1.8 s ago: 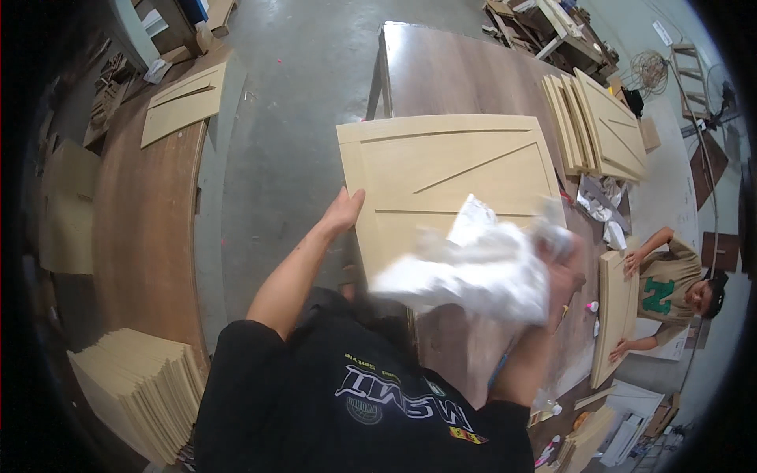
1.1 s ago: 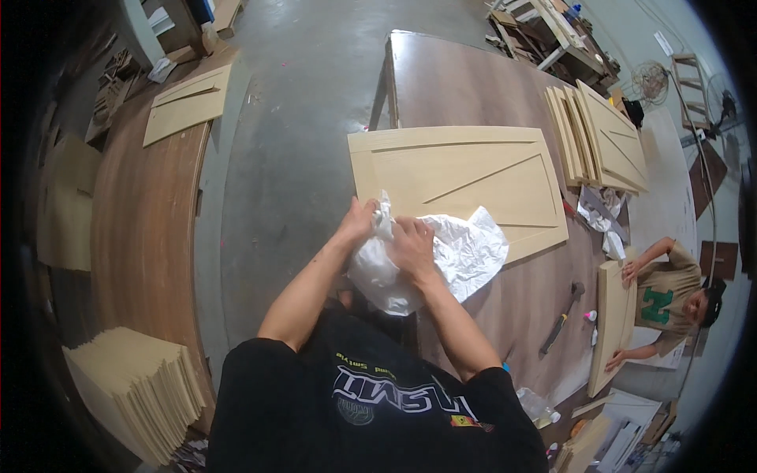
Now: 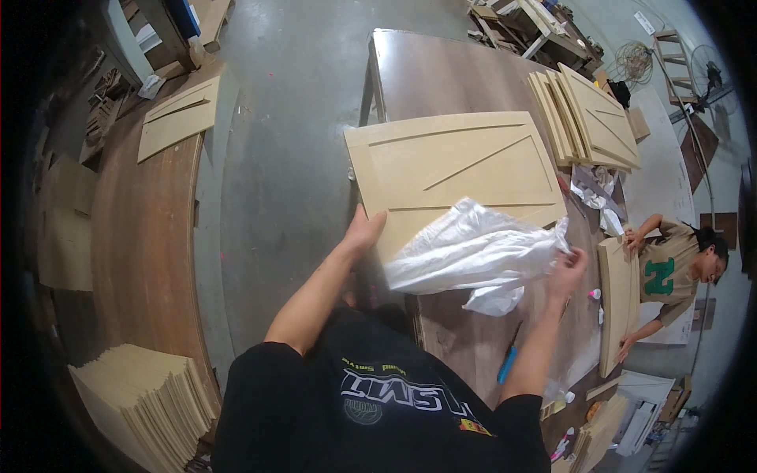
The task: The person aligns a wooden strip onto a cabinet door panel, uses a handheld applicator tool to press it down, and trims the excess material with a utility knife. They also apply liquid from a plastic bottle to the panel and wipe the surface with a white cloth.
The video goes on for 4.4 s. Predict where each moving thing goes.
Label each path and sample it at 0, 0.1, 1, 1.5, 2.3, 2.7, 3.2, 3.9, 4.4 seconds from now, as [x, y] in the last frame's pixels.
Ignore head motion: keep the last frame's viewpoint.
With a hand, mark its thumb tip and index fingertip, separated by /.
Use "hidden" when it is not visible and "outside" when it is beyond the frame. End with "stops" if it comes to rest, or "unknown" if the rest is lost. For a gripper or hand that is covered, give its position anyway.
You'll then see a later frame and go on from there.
beige cabinet door panel: [459, 180] [463, 183] [457, 191] [458, 207] stops
white cloth: [475, 254] [490, 267] [544, 318] stops
blue utility knife: [507, 362] [507, 362] [504, 365] [462, 326] [405, 244] [402, 243] [408, 242] [414, 240] [420, 242]
left hand: [385, 209]/[376, 200] [388, 210]/[380, 203] [390, 217]/[380, 208] [378, 219]/[374, 212] [367, 209]/[361, 214] stops
right hand: [564, 250]/[570, 249] [587, 274]/[593, 274] [495, 364]/[512, 361] [457, 336]/[462, 323] [408, 250]/[411, 239] [403, 250]/[408, 238] [408, 247]/[409, 235] [416, 243]/[417, 232] [422, 244]/[425, 235]

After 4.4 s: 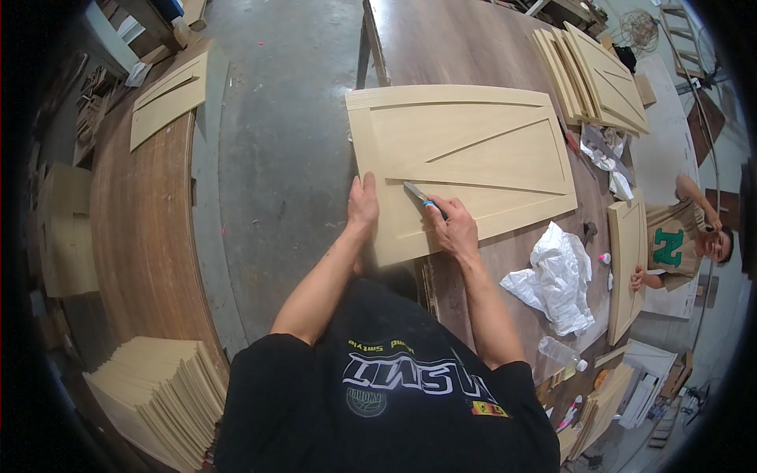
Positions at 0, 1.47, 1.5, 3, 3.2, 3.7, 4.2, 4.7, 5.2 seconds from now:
blue utility knife: [427, 202] [439, 204] [439, 204] [522, 210] [529, 209] [529, 213] [538, 219] [549, 213] [557, 208]
thin wooden strip: [478, 177] [478, 177] [478, 177] [506, 182] [504, 180] [490, 188] [493, 192] [498, 190] [495, 181]
left hand: [368, 171]/[367, 175] [366, 170]/[367, 173] [366, 170]/[367, 173] [413, 171]/[424, 164] [407, 177]/[415, 165] [416, 192]/[409, 172] [418, 196]/[418, 171] [501, 204]/[503, 178] [490, 202]/[498, 176]
right hand: [428, 205]/[432, 195] [433, 203]/[437, 192] [435, 201]/[438, 191] [508, 201]/[515, 200] [514, 203]/[522, 202] [508, 206]/[518, 209] [508, 208]/[514, 212] [511, 206]/[524, 210] [526, 203]/[534, 205]

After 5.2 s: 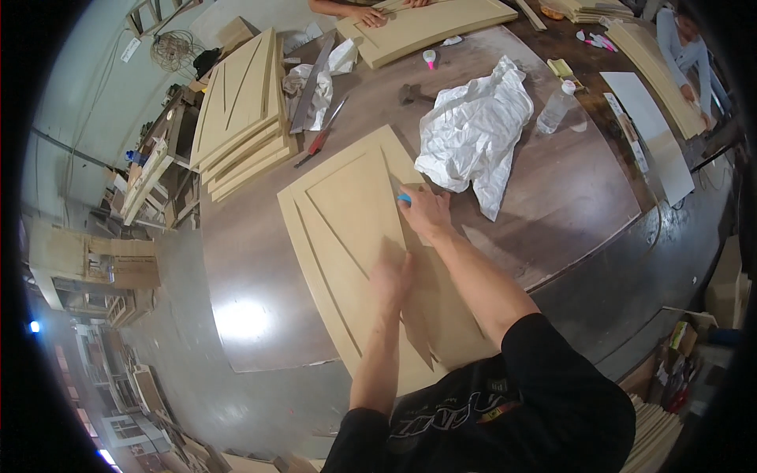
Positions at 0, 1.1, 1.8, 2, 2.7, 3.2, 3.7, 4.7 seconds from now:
beige cabinet door panel: [376, 254] [376, 254] [376, 254] [376, 254] [376, 254] [376, 254] [376, 254] [390, 298]
blue utility knife: [403, 197] [451, 227] [452, 227] [470, 239] [574, 190] stops
thin wooden strip: [390, 251] [389, 253] [388, 255] [392, 253] [405, 251] [441, 299] [443, 329] [443, 329]
clear plastic bottle: [555, 109] [555, 109] [555, 109] [555, 109] [558, 108] [541, 109] [495, 206] [515, 216]
left hand: [413, 250]/[383, 237] [403, 242]/[382, 234] [398, 244]/[366, 238] [396, 238]/[380, 238] [405, 252]/[385, 254] [434, 300]/[405, 294] [474, 357]/[460, 340] [314, 367]/[314, 380]
right hand: [402, 201]/[402, 186] [443, 233]/[447, 216] [442, 230]/[447, 217] [457, 225]/[457, 214] [550, 118]/[567, 95] [530, 112]/[529, 94] [494, 216]/[472, 187] [498, 211]/[487, 177]

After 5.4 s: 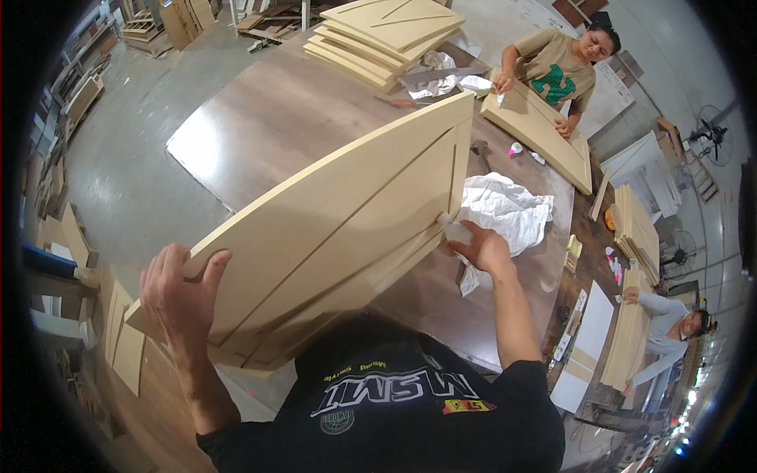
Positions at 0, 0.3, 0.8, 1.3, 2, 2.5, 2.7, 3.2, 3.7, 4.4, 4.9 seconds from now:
beige cabinet door panel: [331, 242] [338, 240] [339, 245] [342, 241] [344, 242] [345, 244] [345, 244] [343, 239] [341, 226] [340, 218] [327, 223]
clear plastic bottle: [461, 235] [463, 234] [462, 237] [458, 240] [450, 248] [467, 240] [470, 237] [468, 241] [514, 274] [546, 303] [546, 303]
left hand: [219, 256]/[185, 261] [225, 271]/[190, 274] [228, 277]/[192, 280] [224, 276]/[192, 277] [227, 273]/[193, 274] [229, 271]/[194, 274] [230, 272]/[194, 276] [224, 267]/[192, 269] [214, 218]/[188, 227] [215, 207]/[190, 214] [211, 199]/[189, 208]
right hand: [452, 245]/[465, 224] [456, 245]/[468, 223] [457, 248]/[467, 222] [453, 251]/[461, 227] [447, 258]/[453, 235] [462, 247]/[471, 228] [466, 242]/[476, 224] [462, 246]/[471, 228] [516, 271]/[527, 267] [518, 313]/[534, 321] [482, 308]/[500, 300]

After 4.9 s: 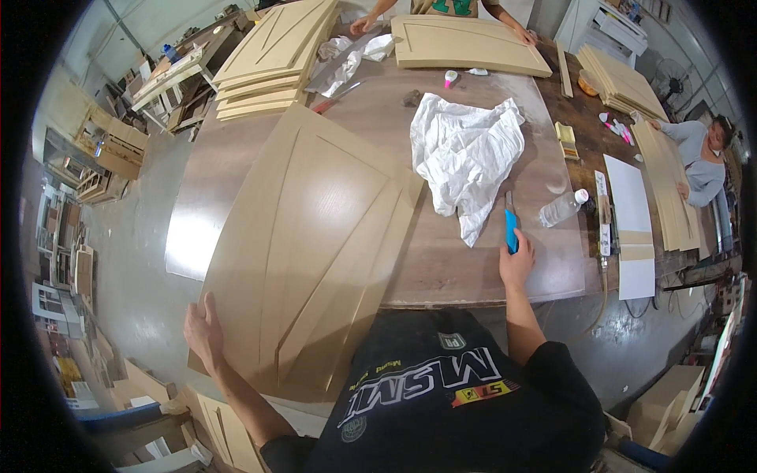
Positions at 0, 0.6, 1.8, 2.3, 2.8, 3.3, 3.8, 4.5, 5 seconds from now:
beige cabinet door panel: [310, 254] [300, 251] [370, 326] [350, 261] [318, 226] [337, 237] stops
thin wooden strip: [331, 260] [331, 260] [331, 260] [331, 260] [331, 260] [352, 237] [362, 235] [349, 217] [339, 239]
left hand: [207, 293]/[199, 308] [208, 313]/[199, 326] [260, 445]/[265, 426] [220, 353]/[197, 355] [213, 231]/[206, 251] [371, 260]/[359, 234] [384, 241]/[372, 228] [366, 228]/[355, 215] [355, 239]/[352, 236]
right hand: [504, 246]/[517, 229] [502, 240]/[518, 224] [541, 181]/[502, 181] [493, 157]/[475, 150] [464, 216]/[474, 205] [461, 218]/[467, 209] stops

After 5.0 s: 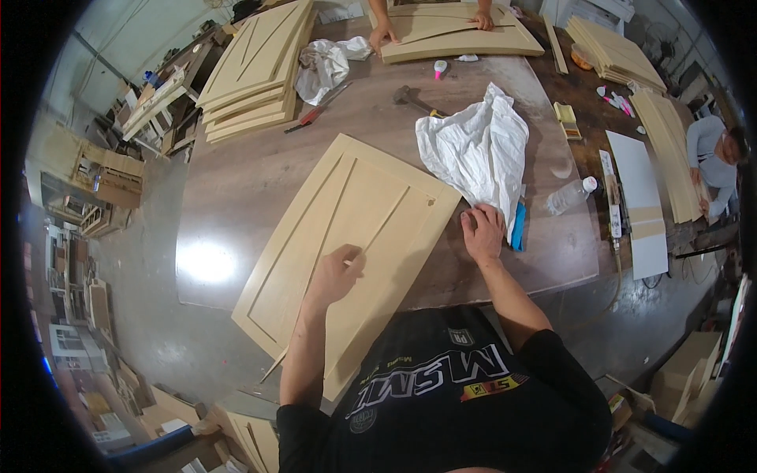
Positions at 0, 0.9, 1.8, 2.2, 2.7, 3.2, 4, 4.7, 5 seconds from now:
thin wooden strip: [343, 272] [369, 279] [372, 263] stops
left hand: [362, 255]/[358, 251] [373, 270]/[389, 278] [392, 256]/[386, 240] stops

